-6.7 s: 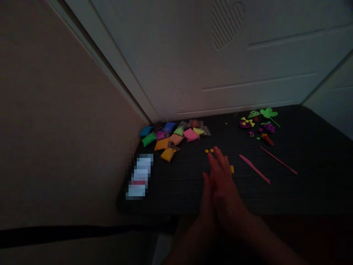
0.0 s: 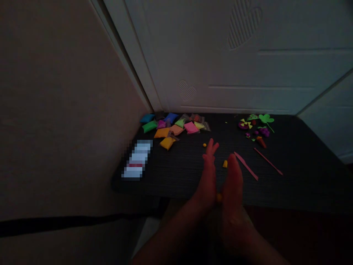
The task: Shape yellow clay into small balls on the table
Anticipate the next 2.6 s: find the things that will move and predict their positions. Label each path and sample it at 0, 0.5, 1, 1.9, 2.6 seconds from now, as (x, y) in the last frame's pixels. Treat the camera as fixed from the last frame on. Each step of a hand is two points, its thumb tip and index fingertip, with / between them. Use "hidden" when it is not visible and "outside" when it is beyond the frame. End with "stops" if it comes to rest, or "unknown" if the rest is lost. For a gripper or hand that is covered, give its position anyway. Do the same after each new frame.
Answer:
yellow clay ball: (219, 198) hidden hidden (212, 178) (228, 173)

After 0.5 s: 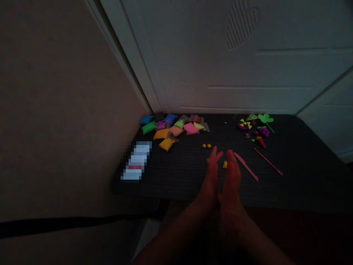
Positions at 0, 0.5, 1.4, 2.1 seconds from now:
yellow clay ball: hidden hidden (211, 179) (228, 174)

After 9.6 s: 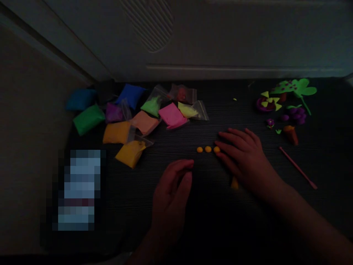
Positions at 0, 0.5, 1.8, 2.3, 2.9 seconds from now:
yellow clay ball: (217, 149) (216, 149) (230, 170) (270, 208) (274, 221)
left hand: (187, 173)/(192, 163) (189, 175)/(194, 164) (195, 189)/(196, 169) (212, 249)/(216, 215) (212, 233)/(218, 210)
right hand: (220, 155)/(215, 145) (222, 155)/(218, 146) (236, 181)/(233, 168) (272, 219)/(272, 204) (276, 234)/(272, 216)

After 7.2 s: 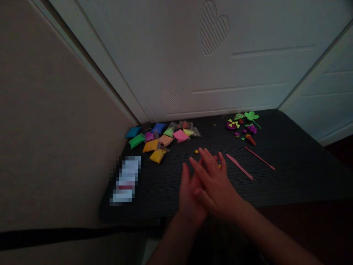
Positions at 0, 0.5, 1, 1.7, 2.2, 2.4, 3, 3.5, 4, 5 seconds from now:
yellow clay ball: hidden hidden hidden (205, 181) (210, 180) (212, 181) (211, 180) (210, 179) (212, 151) (208, 150)
right hand: (186, 196)/(186, 162) (178, 208)/(176, 169) (194, 188)/(189, 155) (209, 188)/(206, 179) (211, 187)/(209, 176) (214, 184)/(210, 176) (213, 186)/(210, 177) (214, 185)/(208, 175) (212, 156)/(212, 151) (210, 154)/(209, 150)

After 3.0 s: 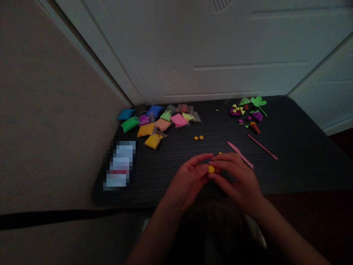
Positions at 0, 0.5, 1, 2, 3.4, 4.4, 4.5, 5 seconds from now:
yellow clay ball: (211, 169) (210, 168) (213, 139) (208, 138) stops
yellow clay chunk: (220, 154) (220, 154) (220, 154) (220, 154) (220, 154) (221, 159) (222, 159) (219, 167)
left hand: (208, 166)/(210, 155) (208, 164)/(210, 153) (200, 141)/(199, 131) (200, 141)/(201, 137) (201, 141)/(201, 136) (225, 162)/(224, 157) (227, 162)/(226, 157) (220, 167)/(218, 155)
right hand: (213, 175)/(210, 166) (214, 174)/(208, 164) (213, 144)/(213, 139) (210, 142)/(209, 137) (208, 142)/(206, 137) (243, 163)/(238, 157) (240, 165)/(236, 158) (223, 174)/(217, 162)

